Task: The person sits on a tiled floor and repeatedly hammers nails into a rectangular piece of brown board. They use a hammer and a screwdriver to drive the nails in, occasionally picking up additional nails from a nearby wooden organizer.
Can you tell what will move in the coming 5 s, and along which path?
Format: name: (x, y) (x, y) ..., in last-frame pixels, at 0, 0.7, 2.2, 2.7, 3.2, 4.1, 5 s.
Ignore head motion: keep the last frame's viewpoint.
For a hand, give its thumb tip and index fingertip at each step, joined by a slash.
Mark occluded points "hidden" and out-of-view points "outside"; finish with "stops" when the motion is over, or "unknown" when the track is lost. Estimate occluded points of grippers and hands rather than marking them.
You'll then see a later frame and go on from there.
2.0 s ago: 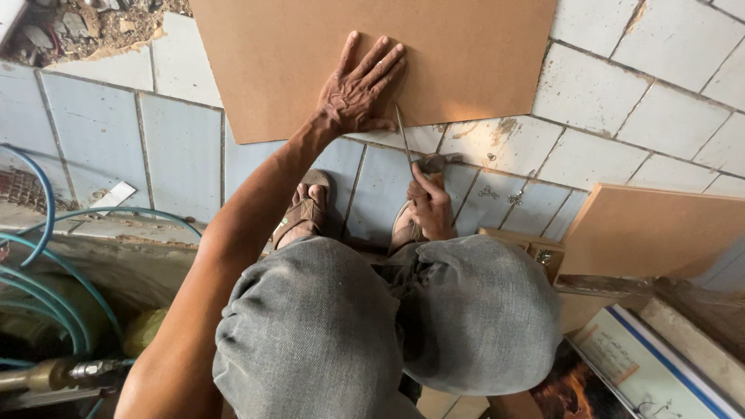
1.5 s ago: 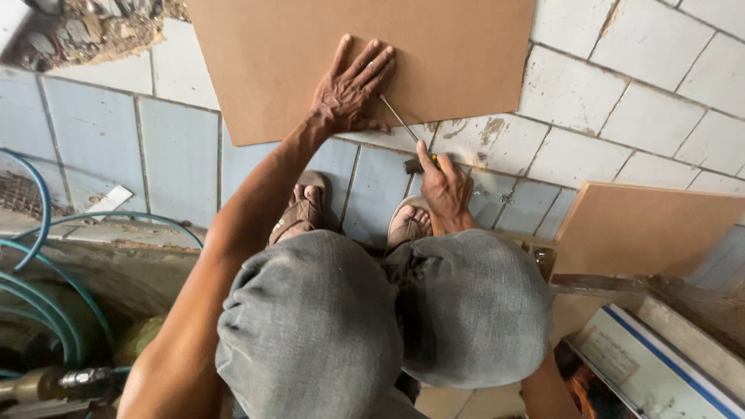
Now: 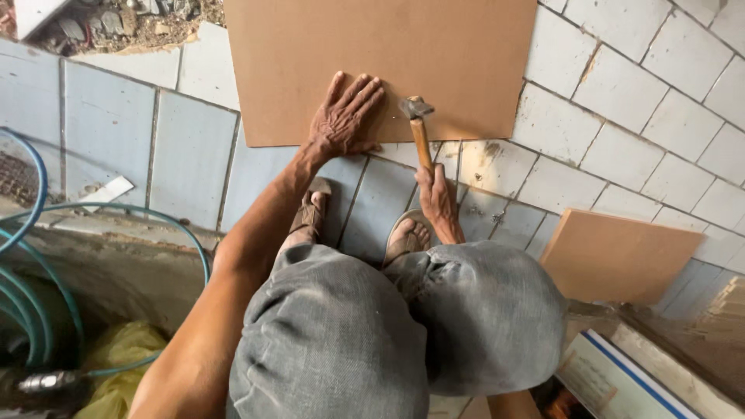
brown rectangular board: (617, 257) (617, 257) (617, 257) (617, 261) (616, 258) (661, 247) (398, 90)
wooden-handled hammer: (421, 142) (419, 159) (427, 218) stops
right hand: (424, 200)/(430, 198) (449, 269)/(446, 260) (601, 168)/(629, 163) (527, 265)/(551, 285) (517, 276)/(554, 301) (582, 247)/(581, 259) (498, 205)/(500, 199)

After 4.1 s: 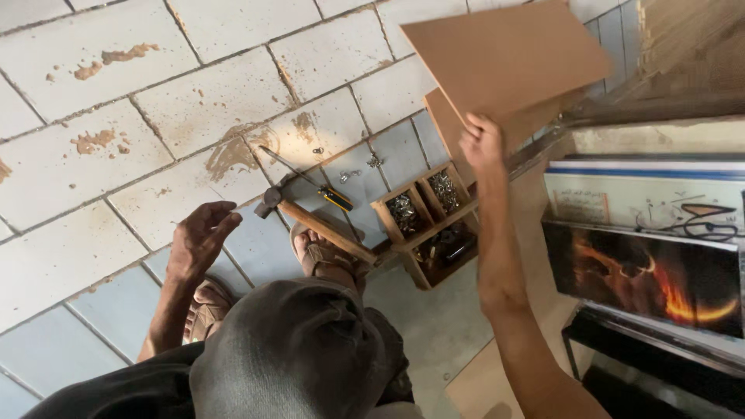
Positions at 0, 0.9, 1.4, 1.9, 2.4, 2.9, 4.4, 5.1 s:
brown rectangular board: (506, 58) (152, 161) (152, 161) (152, 161) (152, 161) (152, 161) (198, 151) (186, 160)
small metal hanger: (318, 150) (318, 150) (318, 150) (315, 151) (235, 187) (222, 190) (244, 165) (174, 131)
left hand: (236, 217)/(230, 206) (73, 267)/(23, 253) (157, 233)/(133, 214) (208, 226)/(187, 203) (245, 186)/(241, 180) (228, 184)/(231, 182) (133, 122)/(87, 114) (134, 137)/(113, 153)
right hand: (468, 110)/(476, 120) (378, 140)/(375, 135) (361, 129)/(359, 132) (315, 145)/(317, 143) (257, 179)/(251, 172) (253, 178)/(248, 164) (264, 162)/(261, 155) (204, 122)/(202, 117)

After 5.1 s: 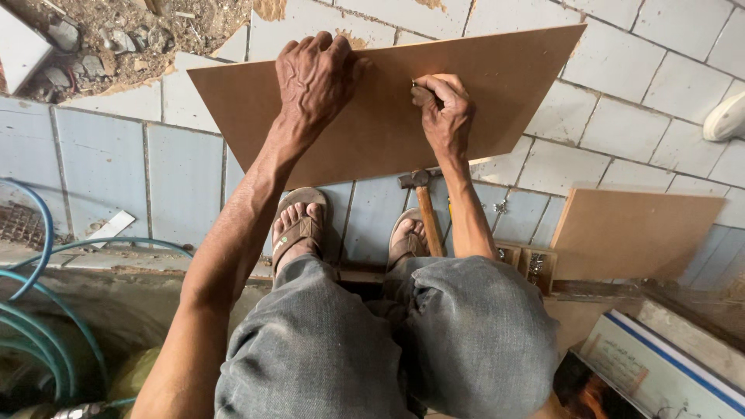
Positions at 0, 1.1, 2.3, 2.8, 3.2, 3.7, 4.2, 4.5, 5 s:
brown rectangular board: (384, 105) (397, 118) (351, 84) (352, 77) (358, 74) (361, 84) stops
yellow and black screwdriver: (450, 195) (450, 195) (450, 195) (446, 181) (431, 198) (405, 188) (405, 180) stops
left hand: (367, 60)/(341, 59) (390, 99)/(381, 93) (374, 129)/(376, 124) (371, 131)/(374, 118) (376, 140)/(378, 86) (386, 142)/(387, 92) (388, 141)/(387, 95) (389, 138)/(387, 95) (389, 149)/(386, 95)
right hand: (418, 86)/(420, 82) (432, 110)/(431, 106) (380, 147)/(374, 140) (440, 204)/(450, 194) (436, 234)/(438, 219) (413, 209)/(406, 194) (408, 207)/(410, 187) (408, 204)/(408, 185) (416, 201)/(413, 185)

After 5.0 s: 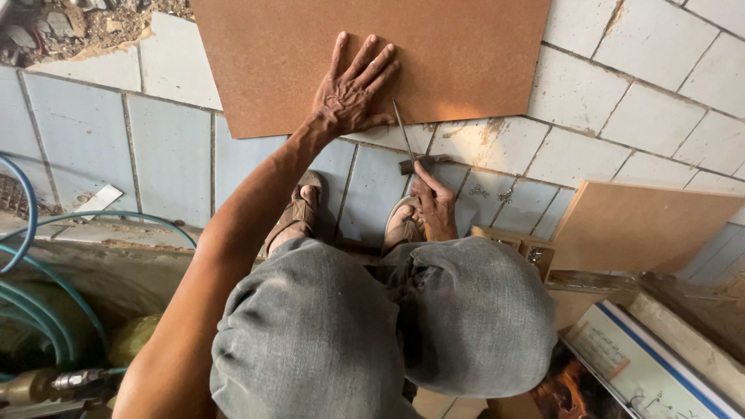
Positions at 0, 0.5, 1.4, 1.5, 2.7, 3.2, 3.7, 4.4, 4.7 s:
brown rectangular board: (372, 51) (370, 57) (369, 33) (368, 34) (359, 35) (369, 30) (372, 29) (369, 25) outside
wooden-handled hammer: (423, 172) (423, 172) (423, 172) (428, 189) (431, 202) (423, 124) (432, 132) (448, 201) (447, 203)
yellow and black screwdriver: (412, 157) (409, 158) (447, 179) (457, 178) stops
left hand: (395, 124)/(396, 61) (392, 130)/(393, 64) (387, 118)/(396, 82) (387, 119)/(396, 83) (373, 120)/(380, 71) (380, 131)/(381, 64) (381, 124)/(383, 59) (387, 99)/(387, 86) (361, 12)/outside
right hand: (420, 181)/(418, 163) (419, 184)/(416, 168) (453, 195)/(460, 184) (449, 196)/(456, 186) (416, 214)/(425, 199) (419, 134)/(432, 133) (417, 129)/(428, 130) (436, 212)/(435, 215) (453, 215)/(451, 213)

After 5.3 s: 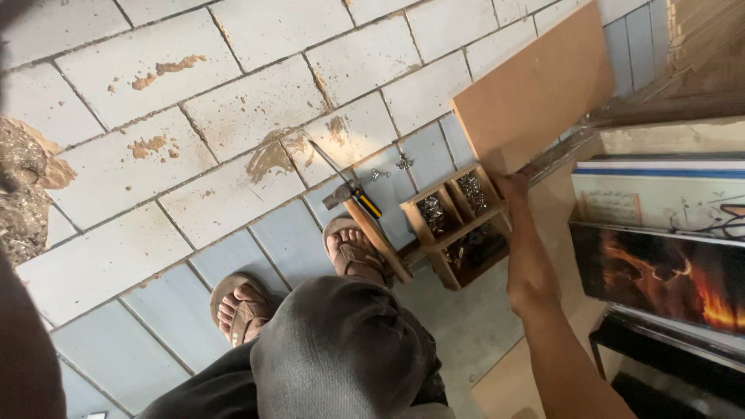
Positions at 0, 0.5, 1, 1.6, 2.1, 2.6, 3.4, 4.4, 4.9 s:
brown rectangular board: (538, 91) (537, 90) (537, 91) (535, 86) (542, 85) (551, 96) (343, 98) (209, 177) (209, 177)
left hand: (104, 54)/(86, 42) (165, 219)/(150, 201) (196, 243)/(186, 223) (252, 229)/(245, 212) (251, 239)/(242, 222) (245, 243)/(235, 227) (275, 197)/(255, 160) (225, 235)/(217, 223) (309, 218)/(311, 216)
right hand: (491, 161)/(497, 168) (498, 164)/(538, 153) (491, 174)/(514, 177) (475, 127)/(483, 119) (453, 95)/(458, 71) (462, 123)/(469, 111) (230, 79)/(254, 91) (385, 180)/(389, 182) (374, 185)/(373, 173)

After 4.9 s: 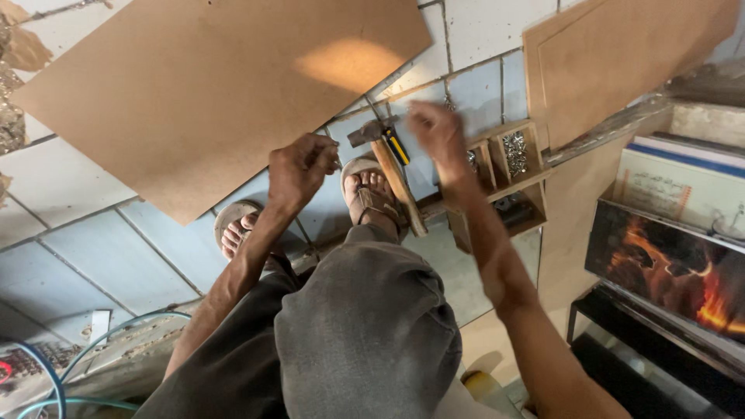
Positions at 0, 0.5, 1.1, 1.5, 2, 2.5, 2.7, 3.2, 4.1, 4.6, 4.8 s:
brown rectangular board: (227, 87) (227, 87) (227, 87) (227, 87) (227, 87) (227, 87) (227, 87) (227, 87) (249, 56) (263, 70) (269, 87)
small metal hanger: (335, 161) (334, 154) (337, 158) (331, 130) (324, 113) (322, 112) (325, 110) (317, 101) (327, 89) (310, 58) hidden
small metal nail: hidden hidden (432, 102) (437, 98) (337, 119) (328, 114) (329, 112) hidden hidden hidden hidden
left hand: (330, 146)/(332, 144) (326, 145)/(326, 144) (330, 144)/(330, 142) (327, 132)/(327, 130) (317, 115)/(318, 118) (316, 116)/(315, 118) (317, 117)/(315, 117) (312, 110)/(308, 100) outside (213, 20)/(180, 5) (230, 39)/(198, 30)
right hand: (407, 119)/(409, 103) (440, 100)/(436, 100) (433, 98)/(434, 102) (444, 100)/(440, 91) (350, 123)/(343, 114) (338, 113)/(333, 103) (340, 112)/(335, 103) (328, 106)/(325, 92) (331, 92)/(329, 86) (315, 62)/(313, 54) (314, 37)/(310, 31)

